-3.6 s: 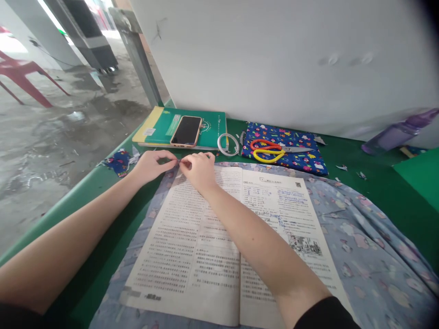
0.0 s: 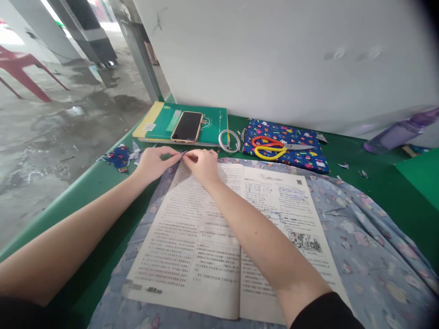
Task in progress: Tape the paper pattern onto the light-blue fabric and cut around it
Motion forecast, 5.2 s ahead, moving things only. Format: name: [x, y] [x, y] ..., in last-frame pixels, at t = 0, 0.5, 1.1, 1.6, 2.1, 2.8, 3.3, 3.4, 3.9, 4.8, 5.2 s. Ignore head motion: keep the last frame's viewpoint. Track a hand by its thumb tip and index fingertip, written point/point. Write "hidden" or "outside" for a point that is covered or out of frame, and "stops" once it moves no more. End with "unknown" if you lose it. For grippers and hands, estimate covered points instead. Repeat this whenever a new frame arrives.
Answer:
left hand: [180, 156]/[180, 157] [182, 157]/[182, 157] [183, 157]/[181, 159] [183, 157]/[183, 158] [181, 155]/[180, 156] [182, 157]/[181, 159] [179, 155]/[178, 156] [177, 154]/[177, 155] [176, 151]/[176, 152] [170, 151]/[176, 149] [174, 155]/[175, 158]
right hand: [183, 156]/[183, 159] [184, 157]/[186, 161] [183, 158]/[185, 162] [182, 157]/[186, 161] [183, 157]/[184, 161] [183, 157]/[185, 160] [184, 158]/[188, 161] [185, 157]/[189, 161] [206, 151]/[203, 155] [198, 159]/[198, 156] [200, 162]/[198, 162]

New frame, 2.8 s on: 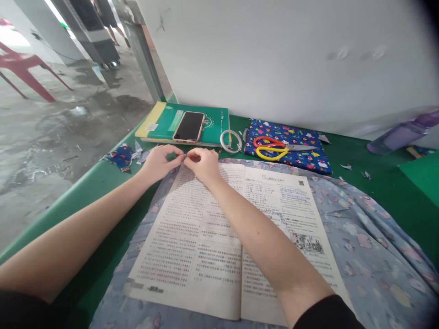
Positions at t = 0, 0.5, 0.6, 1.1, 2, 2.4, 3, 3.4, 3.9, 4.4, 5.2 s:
light-blue patterned fabric: [275, 257] [275, 257] [275, 257] [276, 257] [275, 256] [275, 257] [275, 258] [275, 257] [276, 258] [273, 260] [272, 265]
left hand: [184, 157]/[183, 159] [181, 154]/[180, 156] [179, 154]/[179, 155] [178, 151]/[178, 152] [172, 151]/[178, 149] [176, 155]/[177, 157] [175, 155]/[177, 160] [173, 156]/[177, 160] [188, 168]/[193, 162] [189, 172]/[194, 164] [192, 172]/[194, 163]
right hand: [185, 157]/[186, 160] [186, 158]/[190, 160] [187, 157]/[191, 161] [208, 151]/[204, 155] [200, 159]/[199, 156] [202, 162]/[199, 162] [196, 164]/[199, 166] [196, 164]/[199, 166] [197, 165]/[203, 170] [196, 170]/[201, 170] [212, 202]/[212, 188]

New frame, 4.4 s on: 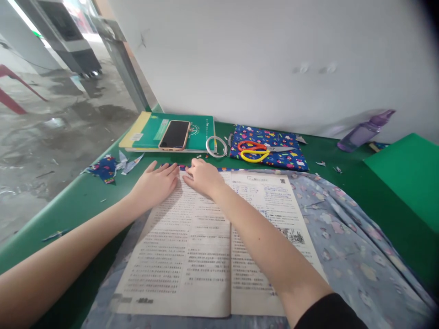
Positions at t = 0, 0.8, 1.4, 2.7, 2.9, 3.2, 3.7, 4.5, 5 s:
tape roll: [217, 147] [217, 147] [217, 147] [209, 151] [229, 180] [226, 221] stops
light-blue patterned fabric: [261, 256] [260, 260] [260, 260] [260, 260] [260, 260] [260, 260] [260, 260] [259, 264] [259, 265]
left hand: [177, 178]/[182, 171] [179, 178]/[181, 170] [182, 174]/[183, 164] [209, 161]/[210, 164] [217, 196]/[220, 196] [212, 222]/[223, 205] [189, 184]/[187, 165] [189, 186]/[187, 168] unknown
right hand: [183, 176]/[189, 176] [200, 205]/[200, 192] [236, 221]/[234, 223] [238, 221]/[233, 222] [244, 219]/[238, 222] [273, 188]/[266, 182] [293, 176]/[290, 162] [296, 186]/[288, 184] [272, 195]/[285, 183]

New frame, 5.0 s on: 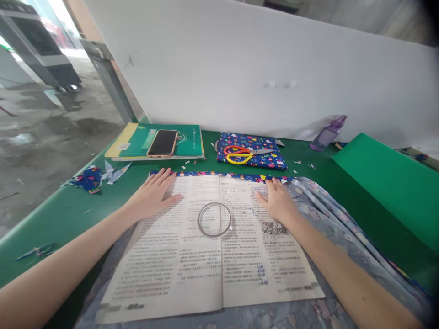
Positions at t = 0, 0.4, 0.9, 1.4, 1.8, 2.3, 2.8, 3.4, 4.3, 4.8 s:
tape roll: [215, 219] [215, 219] [215, 219] [215, 219] [215, 219] [215, 219] [222, 204] [213, 201] stops
open printed booklet (paper pattern): [219, 238] [224, 228] [230, 224] [229, 217] stops
light-blue patterned fabric: [248, 257] [250, 249] [254, 244] stops
right hand: [256, 193]/[267, 182] [261, 185]/[266, 176] [263, 181]/[268, 173] [264, 179]/[267, 172] [264, 180]/[268, 172] [265, 181]/[268, 170] [239, 200]/[230, 203] [226, 214]/[228, 207] [266, 170]/[269, 169] [271, 166]/[293, 157]

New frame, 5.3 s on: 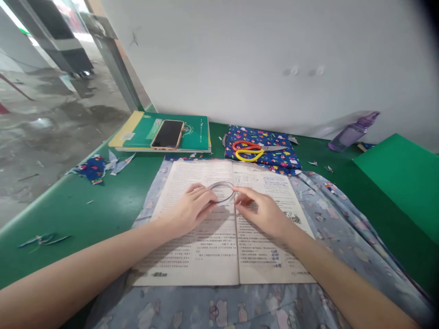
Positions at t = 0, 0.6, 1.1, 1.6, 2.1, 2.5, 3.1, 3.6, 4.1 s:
tape roll: [220, 193] [204, 180] [197, 182] [203, 187] [204, 190] [205, 191] [205, 193] [209, 196] [181, 185]
left hand: [216, 205]/[217, 205] [210, 194]/[208, 196] [205, 192]/[204, 195] [210, 202]/[210, 203] [212, 205]/[209, 209] [211, 206]/[211, 208] [210, 207]/[211, 211] [210, 207]/[213, 210] [185, 203]/[186, 202]
right hand: [240, 207]/[231, 190] [230, 193]/[223, 181] [222, 208]/[212, 193] [219, 206]/[217, 195] [214, 204]/[220, 205] [216, 206]/[217, 209] [214, 209]/[218, 212] [223, 214]/[219, 221] [219, 204]/[215, 204]

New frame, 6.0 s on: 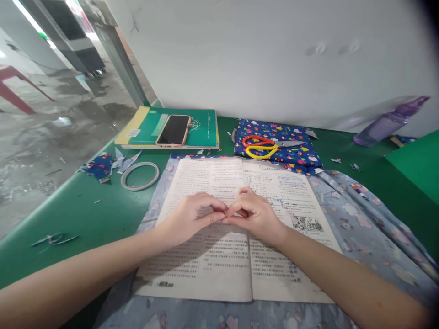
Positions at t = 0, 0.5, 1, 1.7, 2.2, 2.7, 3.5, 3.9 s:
left hand: [221, 214]/[225, 214] [223, 220]/[229, 216] [202, 192]/[206, 189] [168, 156]/[178, 157] [173, 159]/[179, 161] stops
right hand: [222, 222]/[228, 220] [222, 225]/[240, 220] [221, 213]/[239, 216] [223, 214]/[236, 217] stops

